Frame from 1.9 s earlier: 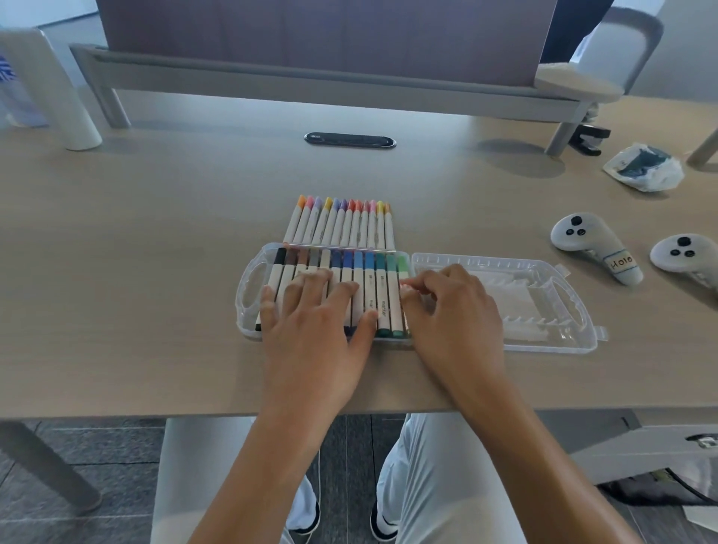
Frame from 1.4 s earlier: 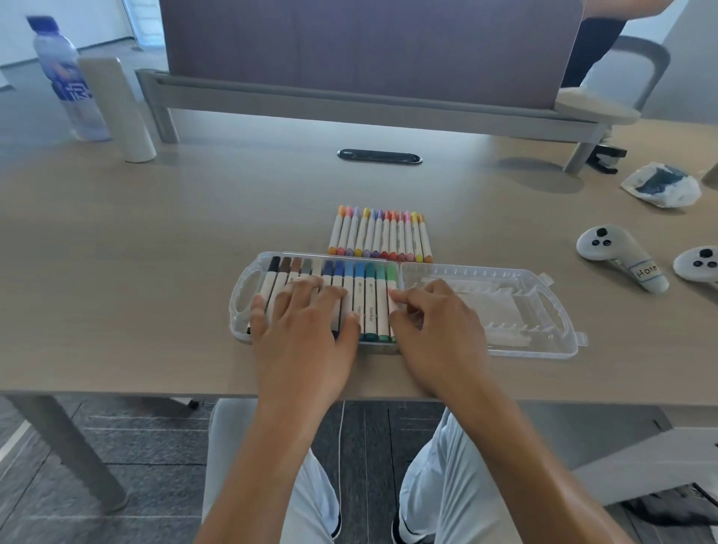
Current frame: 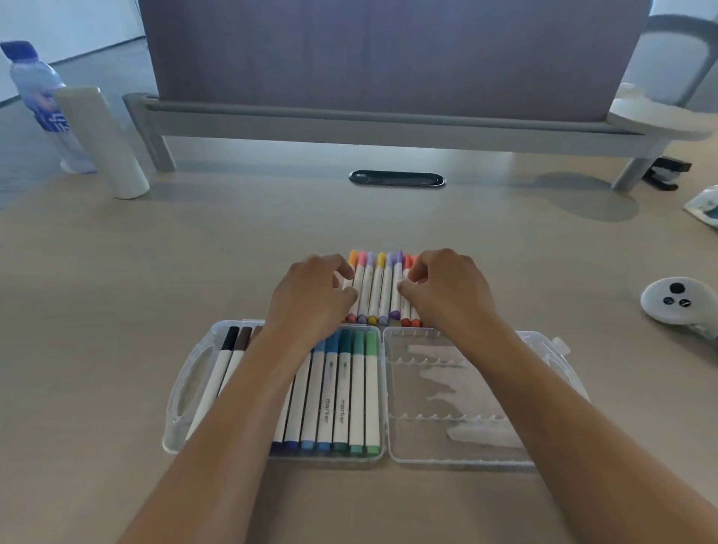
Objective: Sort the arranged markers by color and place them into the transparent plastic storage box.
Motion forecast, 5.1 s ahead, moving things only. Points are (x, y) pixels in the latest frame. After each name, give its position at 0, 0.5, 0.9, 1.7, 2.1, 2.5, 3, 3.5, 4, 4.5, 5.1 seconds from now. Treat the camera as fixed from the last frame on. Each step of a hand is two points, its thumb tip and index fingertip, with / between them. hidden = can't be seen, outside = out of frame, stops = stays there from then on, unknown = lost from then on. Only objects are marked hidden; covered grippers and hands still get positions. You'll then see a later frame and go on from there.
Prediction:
red marker: (406, 289) (404, 283) (486, 303) (471, 367) (397, 420) (397, 416) (412, 402) stops
red-orange marker: (415, 314) (415, 314) (432, 283) (409, 297) (336, 377) (348, 405) (417, 414) (430, 403) (427, 405) stops
left hand: (352, 287)/(353, 274) (357, 283)/(354, 268) (421, 289)/(415, 277) (402, 301)/(391, 295) (338, 372)/(331, 355) (355, 392)/(345, 368) (415, 388)/(401, 378) (422, 394)/(409, 374) (431, 389)/(413, 372) (369, 284)/(366, 280) (354, 278)/(351, 267)
right hand: (407, 279)/(412, 286) (393, 268)/(417, 290) (480, 296)/(488, 321) (453, 343)/(460, 372) (388, 379)/(406, 418) (394, 375)/(408, 390) (468, 376)/(475, 394) (467, 379)/(472, 394) (466, 381)/(472, 399) (437, 293)/(439, 290) (389, 283)/(402, 283)

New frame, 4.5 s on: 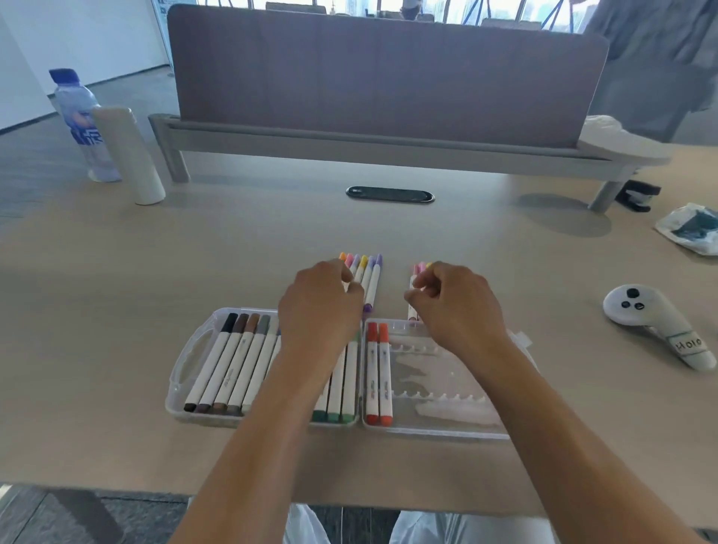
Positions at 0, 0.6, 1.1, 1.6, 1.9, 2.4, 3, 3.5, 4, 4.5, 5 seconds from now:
dark purple marker: (372, 284) (376, 283) (418, 277) (425, 357) (399, 369) (400, 383) (410, 366) stops
light purple marker: (355, 266) (355, 266) (361, 268) (370, 286) (357, 334) (360, 358) (405, 364) (414, 354) (414, 352) (418, 370) (418, 370)
left hand: (352, 278)/(351, 275) (341, 275)/(340, 266) (356, 266)/(345, 278) (365, 301)/(369, 302) (355, 347)/(356, 340) (360, 362)/(358, 342) (419, 351)/(406, 339) (413, 358)/(404, 346) (414, 355)/(407, 344) (357, 288)/(354, 291) (318, 273)/(320, 271)
right hand: (412, 288)/(415, 286) (375, 283)/(385, 283) (412, 275)/(416, 275) (418, 350)/(422, 326) (393, 367)/(398, 349) (398, 368)/(396, 352) (465, 345)/(456, 336) (463, 351)/(455, 352) (460, 354)/(456, 356) (409, 297)/(409, 292) (380, 280)/(385, 283)

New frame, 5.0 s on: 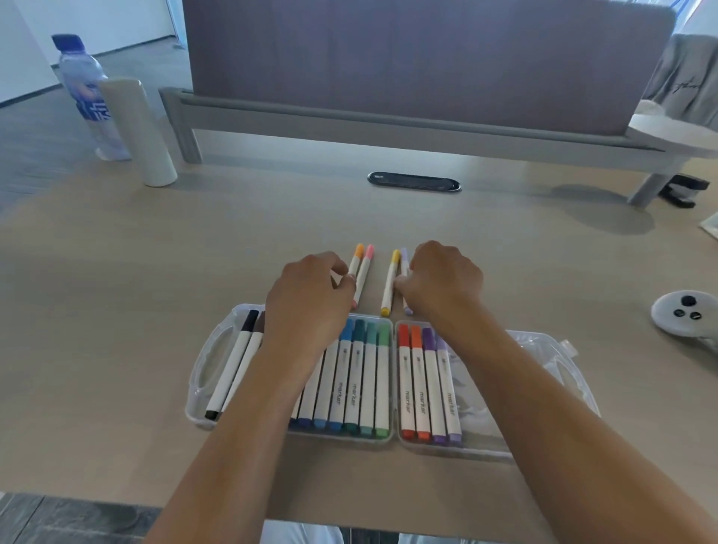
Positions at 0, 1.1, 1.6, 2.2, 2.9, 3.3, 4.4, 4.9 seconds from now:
pale lavender marker: (406, 280) (521, 310) (518, 340) (478, 404) (494, 391) stops
dusty red marker: hidden (452, 277) (452, 282) (436, 359) (504, 394) (498, 386) (496, 395) (496, 395)
left hand: (347, 270)/(348, 267) (435, 294)/(429, 289) (444, 291)/(438, 285) (424, 363)/(424, 349) (512, 390)/(491, 367) (489, 387)/(472, 367) (374, 270)/(365, 259) (363, 280)/(356, 280)
right hand: (410, 278)/(416, 282) (512, 307)/(514, 298) (502, 332)/(506, 312) (468, 378)/(462, 368) (535, 371)/(529, 386) (529, 375)/(526, 389) (463, 287)/(467, 279) (444, 289)/(454, 292)

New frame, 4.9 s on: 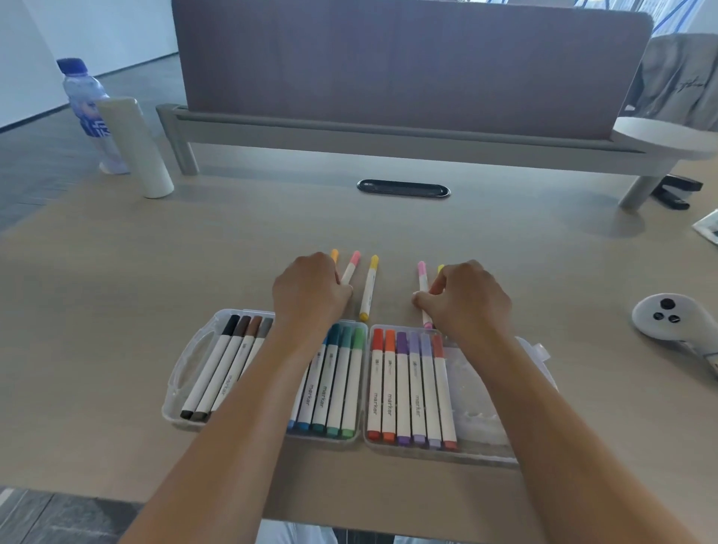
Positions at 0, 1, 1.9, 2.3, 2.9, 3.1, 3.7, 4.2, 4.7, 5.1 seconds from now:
coral pink marker: (349, 273) (466, 378) (472, 395) (469, 405) stops
light pink marker: (424, 294) (506, 381) (511, 389) (495, 391) (474, 400) (476, 411) (480, 403) stops
ochre marker: (451, 296) (451, 296) (451, 296) (451, 296) (451, 296) (451, 296) (451, 296) (447, 289) (445, 274) (486, 341)
light orange marker: (334, 256) (334, 256) (334, 256) (334, 256) (334, 256) (334, 256) (332, 266) (330, 274) (339, 280) (401, 329)
left hand: (342, 285)/(336, 286) (475, 384)/(453, 391) (470, 389)/(455, 360) (442, 386)/(441, 365) (438, 400)/(421, 360) (440, 412)/(422, 370) (393, 287)/(373, 272) (323, 285)/(323, 272) (339, 278)/(336, 270) (401, 337)/(398, 326)
right hand: (422, 294)/(433, 296) (506, 378)/(511, 363) (506, 392)/(511, 379) (490, 388)/(490, 383) (476, 387)/(470, 387) (477, 399)/(470, 393) (457, 299)/(463, 285) (454, 299)/(453, 296) (447, 279)/(448, 272) (486, 348)/(486, 333)

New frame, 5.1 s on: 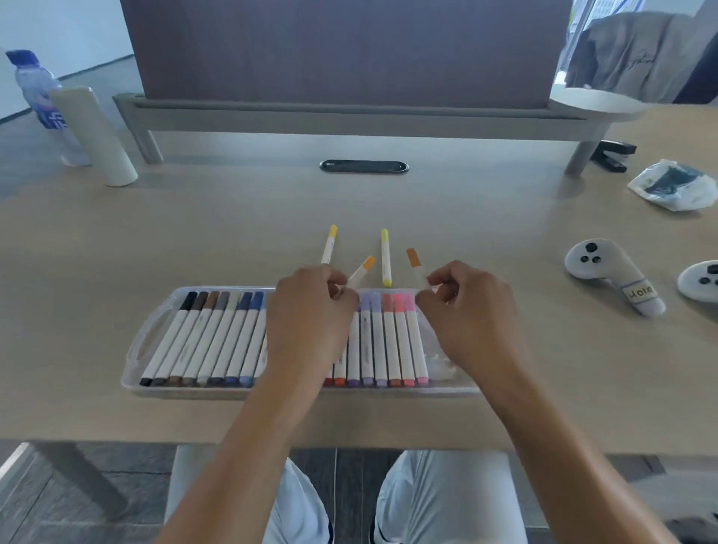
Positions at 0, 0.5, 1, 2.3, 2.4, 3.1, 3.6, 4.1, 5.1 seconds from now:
ochre marker: (424, 284) (428, 333) (429, 340) (432, 332) stops
light orange marker: (351, 282) (385, 331) (393, 325) (447, 341) stops
golden yellow marker: (329, 247) (329, 247) (329, 247) (329, 247) (329, 247) (329, 244) (334, 233) (436, 308) (456, 334)
lemon yellow marker: (386, 258) (386, 258) (386, 258) (386, 258) (386, 258) (385, 257) (388, 234) (486, 292) (493, 322)
left hand: (349, 285)/(348, 278) (387, 328)/(374, 321) (399, 323)/(392, 326) (450, 341)/(444, 313) (451, 345)/(444, 314) (335, 250)/(321, 242) (339, 242)/(331, 244) (452, 316)/(431, 299) (471, 344)/(453, 317)
right hand: (425, 290)/(427, 279) (428, 330)/(429, 314) (434, 329)/(428, 316) (483, 323)/(481, 324) (481, 323)/(479, 322) (379, 254)/(396, 243) (389, 246)/(396, 249) (486, 307)/(492, 301) (500, 340)/(497, 327)

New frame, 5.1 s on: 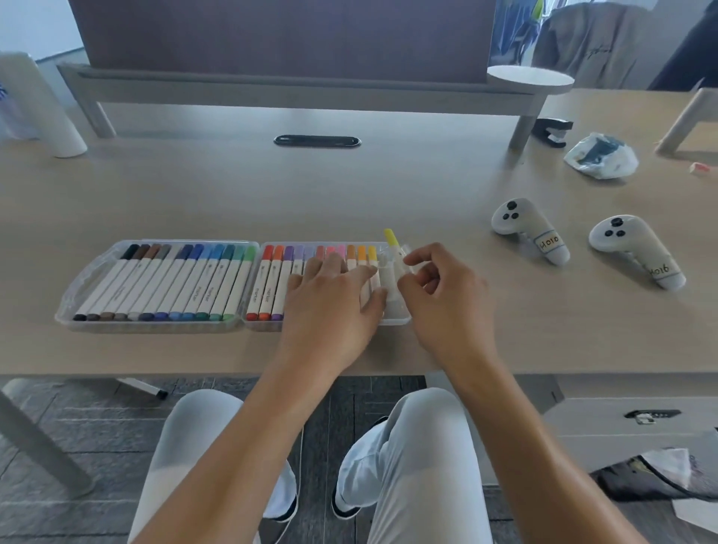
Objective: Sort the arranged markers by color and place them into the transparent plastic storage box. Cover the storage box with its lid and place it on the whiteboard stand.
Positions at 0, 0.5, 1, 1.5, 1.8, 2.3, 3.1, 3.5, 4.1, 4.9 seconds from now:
transparent plastic marker box: (250, 284) (250, 284) (250, 284) (344, 297) (407, 329) (455, 338) (404, 317) (325, 289) (330, 312) (347, 270)
light green marker: (239, 284) (239, 284) (239, 284) (334, 288) (402, 318) (455, 315) (412, 332) hidden hidden hidden
red marker: (259, 283) (259, 283) (259, 283) (351, 271) (429, 307) (478, 347) hidden hidden hidden hidden
red-orange marker: (271, 283) (271, 283) (271, 283) (361, 267) (446, 303) (496, 353) hidden hidden hidden hidden
dark purple marker: (284, 280) (284, 280) (284, 280) (373, 268) (459, 305) (513, 362) hidden hidden hidden hidden
light purple marker: (298, 260) (326, 262) (355, 264) (384, 266) (468, 304) (521, 361) hidden hidden hidden hidden
pale lavender marker: (310, 252) (338, 262) (367, 272) (396, 282) (482, 321) (538, 368) hidden hidden hidden hidden
dusty red marker: (320, 252) (320, 252) (320, 252) (407, 273) (496, 311) (557, 374) hidden hidden hidden hidden
coral pink marker: (331, 251) (331, 251) (331, 251) (422, 290) (510, 332) (571, 374) hidden hidden hidden hidden
light pink marker: (341, 254) (341, 254) (341, 254) (436, 295) (519, 334) (576, 367) hidden hidden hidden hidden
ochre marker: (351, 258) (351, 258) (351, 258) (448, 297) (532, 336) (591, 370) hidden hidden hidden hidden
light orange marker: (363, 275) (363, 275) (363, 275) (459, 296) (540, 334) (603, 368) hidden hidden hidden hidden
golden yellow marker: (375, 277) (374, 280) (374, 280) (471, 294) (548, 329) (610, 361) hidden hidden hidden hidden
lemon yellow marker: (402, 260) (380, 271) (378, 276) (483, 296) (579, 342) (653, 386) hidden hidden hidden hidden
left hand: (382, 281)/(372, 262) (346, 283)/(331, 258) (334, 293)/(316, 260) (438, 311)/(410, 272) (518, 353)/(480, 302) (488, 353)/(451, 306) (319, 325)/(313, 294) (264, 346)/(247, 296) (243, 379)/(212, 314) (300, 273)/(258, 176)
right hand: (409, 277)/(407, 266) (391, 276)/(391, 268) (383, 289)/(388, 286) (482, 316)/(503, 296) (568, 358)/(604, 342) (616, 393)/(677, 371) (460, 295)/(487, 251) (335, 312)/(351, 262) (247, 376)/(277, 302) (389, 287)/(394, 239)

